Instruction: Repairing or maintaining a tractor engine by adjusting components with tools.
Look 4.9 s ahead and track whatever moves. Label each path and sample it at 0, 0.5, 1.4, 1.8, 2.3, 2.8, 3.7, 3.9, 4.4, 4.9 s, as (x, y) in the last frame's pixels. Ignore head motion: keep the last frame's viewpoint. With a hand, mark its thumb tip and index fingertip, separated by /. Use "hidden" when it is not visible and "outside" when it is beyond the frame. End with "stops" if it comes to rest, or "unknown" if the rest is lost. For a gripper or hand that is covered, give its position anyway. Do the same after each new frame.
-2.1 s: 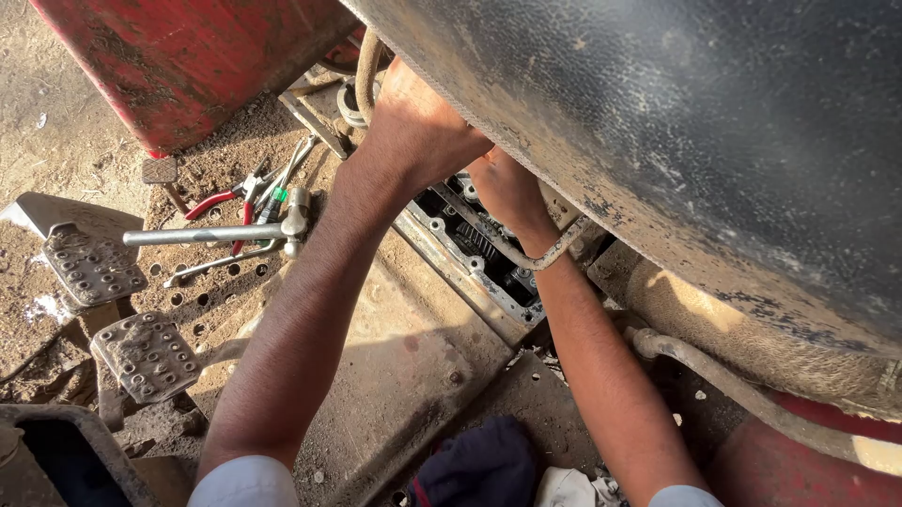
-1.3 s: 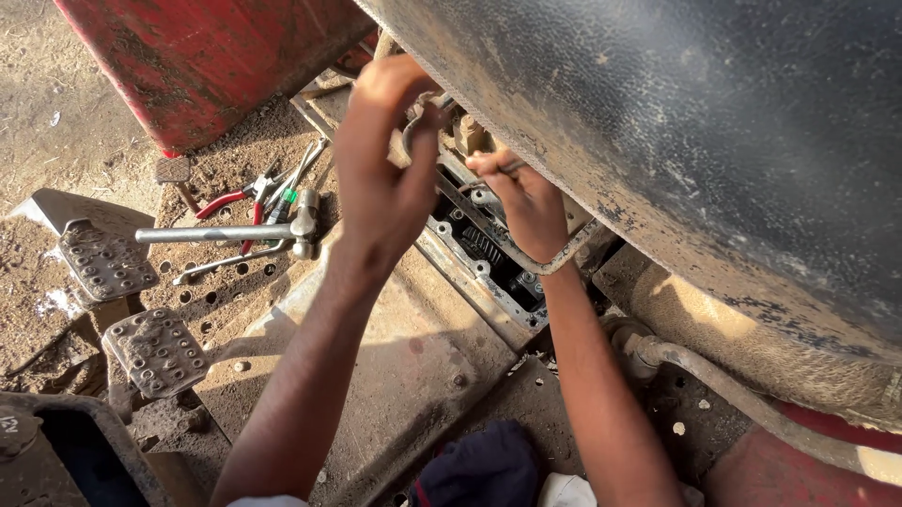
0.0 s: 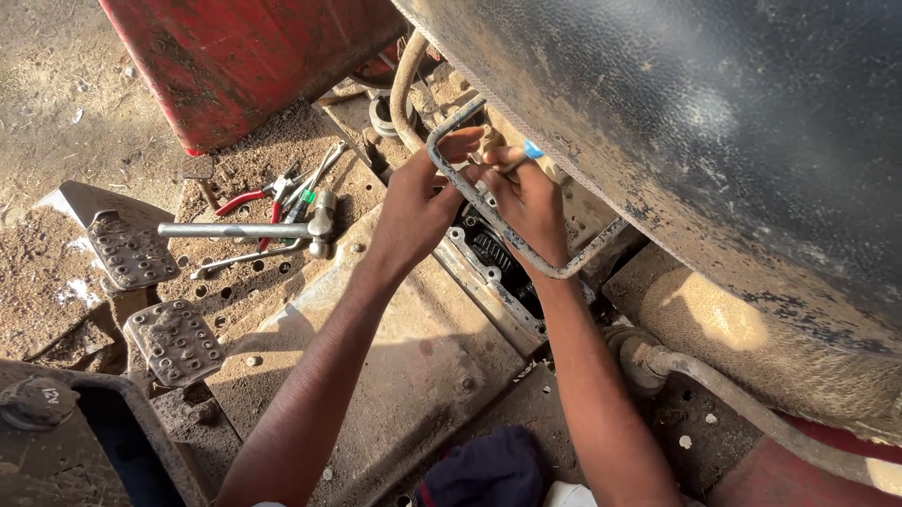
long blue-handled screwdriver: (521, 155) (490, 111) (491, 125) (581, 213) (541, 233) (442, 299) (370, 205) (347, 234) (381, 222) (367, 229)
left hand: (475, 171)/(479, 139) (487, 112)/(466, 55) (507, 128)/(515, 72) (414, 165)/(433, 145) (486, 234)/(486, 214) (475, 299)/(475, 285) (343, 175)/(377, 204) (325, 207)/(359, 238) (279, 226)/(312, 234) (290, 239)/(288, 246)
right hand: (493, 171)/(490, 165) (469, 177)/(475, 180) (476, 172)/(483, 175) (536, 211)/(536, 204) (492, 231)/(498, 217) (425, 273)/(430, 264) (393, 208)/(389, 214) (386, 220)/(374, 202) (277, 204)/(280, 227) (261, 220)/(275, 244)

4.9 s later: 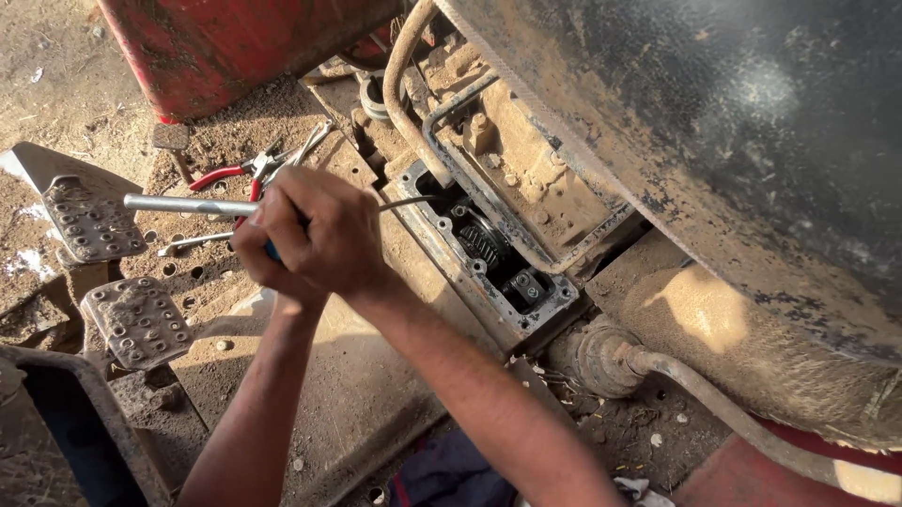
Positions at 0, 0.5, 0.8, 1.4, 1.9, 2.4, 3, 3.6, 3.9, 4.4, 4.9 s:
long blue-handled screwdriver: (381, 207) (304, 283) (384, 202) (351, 230) (405, 122) (403, 120) (413, 194) (399, 195) (400, 195) (416, 199) (400, 130)
left hand: (303, 213)/(299, 220) (237, 219)/(281, 224) (245, 233)/(293, 222) (365, 207)/(350, 205) (368, 58)/(402, 106) (370, 61)/(403, 112) (303, 193)/(343, 212) (312, 196)/(328, 214) (323, 190)/(332, 213) (327, 189)/(343, 208) (360, 62)/(395, 110)
right hand: (278, 190)/(289, 217) (173, 317)/(217, 312) (232, 239)/(242, 222) (351, 177)/(334, 183) (476, 218)/(462, 210) (415, 273)/(399, 270) (287, 190)/(298, 173) (295, 180)/(300, 190) (294, 179)/(298, 183) (319, 182)/(312, 171) (472, 234)/(462, 229)

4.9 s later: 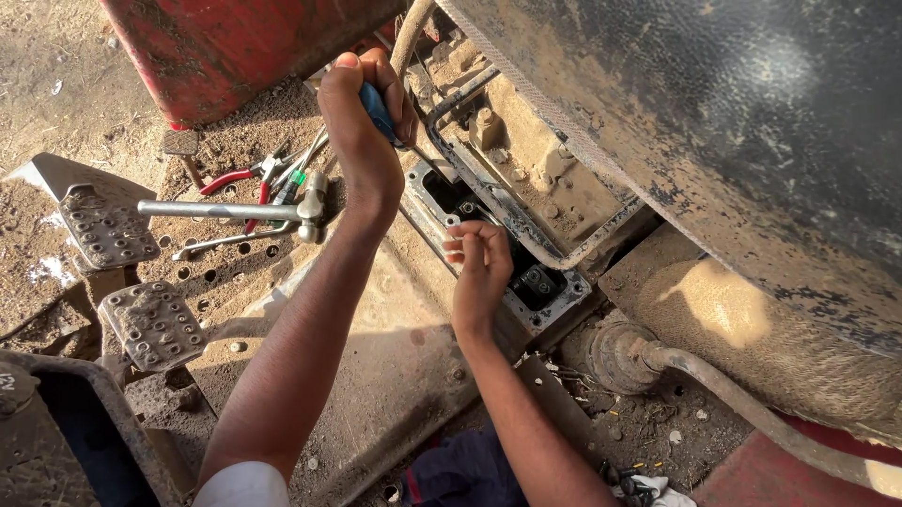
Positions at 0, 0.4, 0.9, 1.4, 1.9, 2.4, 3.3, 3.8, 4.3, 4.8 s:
long blue-handled screwdriver: (389, 131) (390, 125) (398, 93) (383, 211) (392, 290) (403, 297) (410, 251) (418, 241) (363, 116) (424, 274)
left hand: (343, 60)/(383, 109) (335, 53)/(381, 100) (350, 38)/(391, 76) (354, 172)/(397, 207) (379, 264)/(398, 294) (408, 259)/(415, 289) (350, 302)/(372, 312) (355, 287)/(375, 304) (290, 25)/(342, 72) (406, 251)/(432, 273)
right hand: (471, 234)/(461, 230) (468, 220)/(454, 220) (536, 181)/(534, 172) (441, 223)/(427, 212) (442, 228)/(417, 218) (448, 220)/(422, 224) (350, 275)/(331, 289) (363, 260)/(339, 278) (458, 229)/(447, 227) (538, 214)/(531, 204)

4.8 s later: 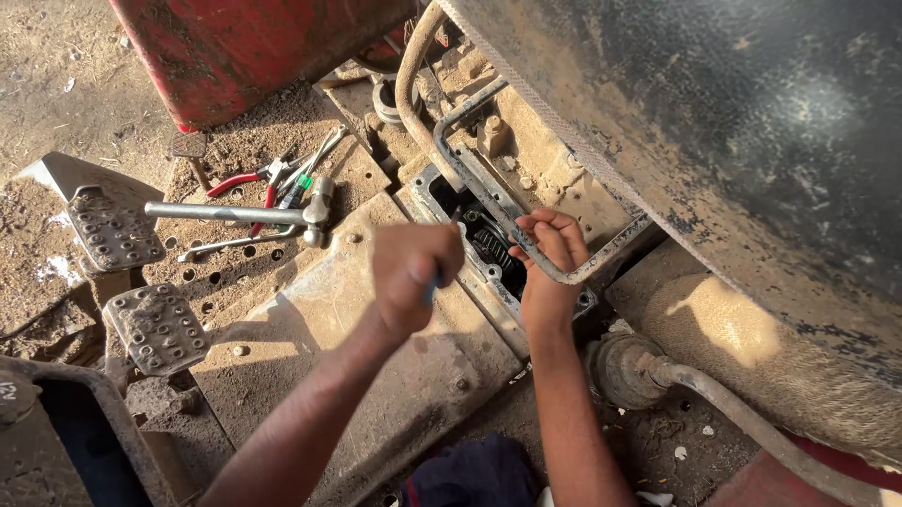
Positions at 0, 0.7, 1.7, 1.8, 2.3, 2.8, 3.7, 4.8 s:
long blue-handled screwdriver: (431, 283) (596, 346) (648, 291) (645, 284) (562, 228) (557, 253) (583, 312) (618, 261)
left hand: (414, 260)/(439, 282) (628, 362)/(608, 341) (694, 291)/(699, 277) (687, 286)/(692, 258) (669, 231)/(652, 227) (671, 275)/(678, 255) (593, 264)/(590, 269) (613, 229)/(625, 209)
right hand: (546, 224)/(539, 215) (559, 254)/(557, 240) (674, 283)/(669, 241) (712, 284)/(677, 219) (670, 215)/(677, 208) (692, 263)/(669, 242) (660, 331)/(635, 329) (722, 246)/(674, 264)

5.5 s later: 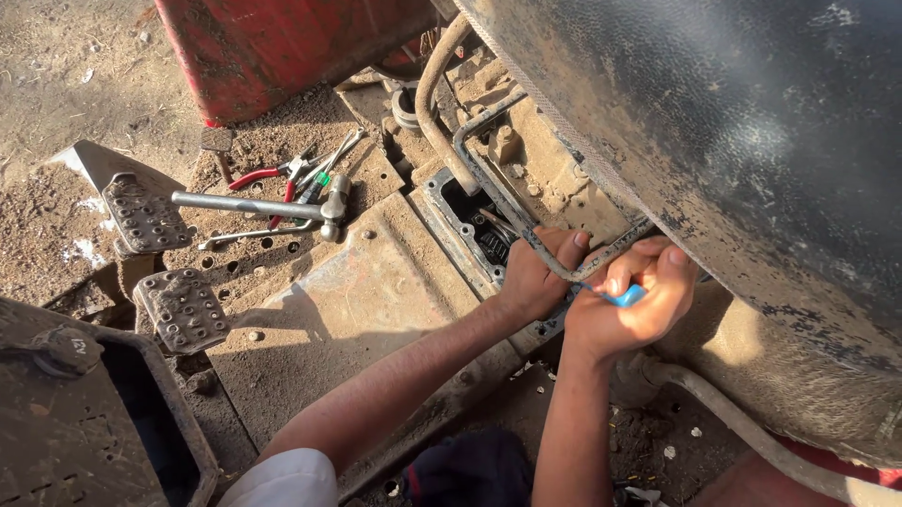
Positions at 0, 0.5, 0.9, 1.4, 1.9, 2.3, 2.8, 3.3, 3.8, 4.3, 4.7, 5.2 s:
long blue-handled screwdriver: (581, 287) (632, 255) (632, 250) (541, 227) (543, 224) (640, 236) (551, 318) (543, 335) (485, 266) (421, 190) (440, 243) (449, 261)
left hand: (584, 236)/(574, 257) (615, 209)/(612, 218) (635, 197)/(623, 191) (651, 197)/(624, 210) (651, 193)/(621, 209) (643, 195)/(614, 207) (542, 252)/(554, 275) (555, 256)/(554, 287) (522, 216)/(526, 263) (430, 184)/(466, 214) (431, 181)/(464, 216) (449, 180)/(473, 217)
right hand: (682, 257)/(644, 257) (736, 249)/(679, 248) (717, 225)/(680, 239) (701, 215)/(699, 201) (680, 195)/(705, 200) (718, 225)/(713, 208) (576, 301)/(562, 290) (549, 297)/(519, 288) (521, 267)/(493, 293) (392, 137)/(382, 170) (396, 211)/(399, 237) (404, 238)/(405, 254)

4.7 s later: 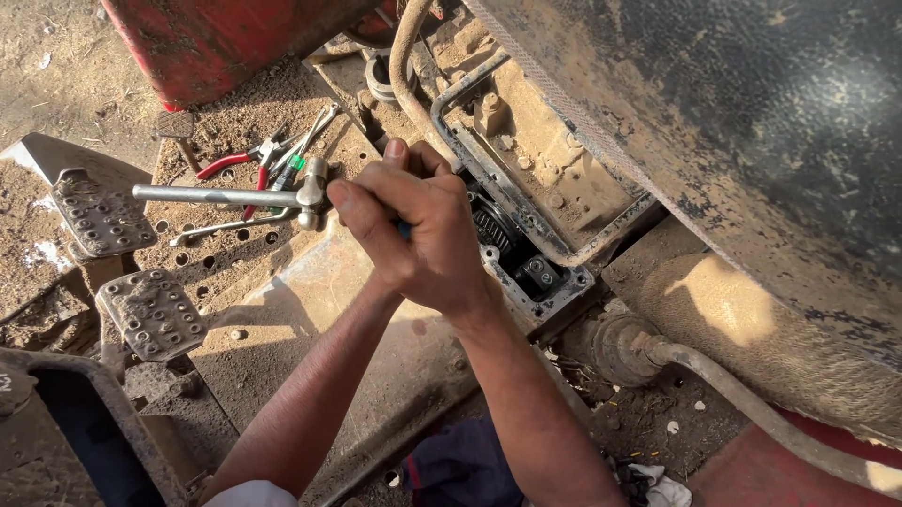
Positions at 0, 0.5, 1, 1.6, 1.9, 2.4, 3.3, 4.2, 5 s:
long blue-handled screwdriver: (403, 227) (413, 245) (424, 229) (439, 207) (447, 207) (398, 253) (578, 263) (672, 283) (499, 202)
left hand: (392, 160)/(432, 195) (410, 157)/(442, 195) (315, 186)/(406, 224) (329, 217)/(418, 224) (336, 211)/(423, 240) (414, 233)/(417, 241) (550, 283)/(528, 268) (538, 214)/(544, 202) (390, 296)/(399, 303)
right hand: (343, 197)/(354, 224) (353, 226)/(360, 242) (324, 236)/(314, 235) (347, 264)/(333, 266) (360, 262)/(357, 270) (356, 220)/(362, 242) (573, 268)/(591, 249) (737, 269)/(746, 265) (559, 169)/(537, 143)

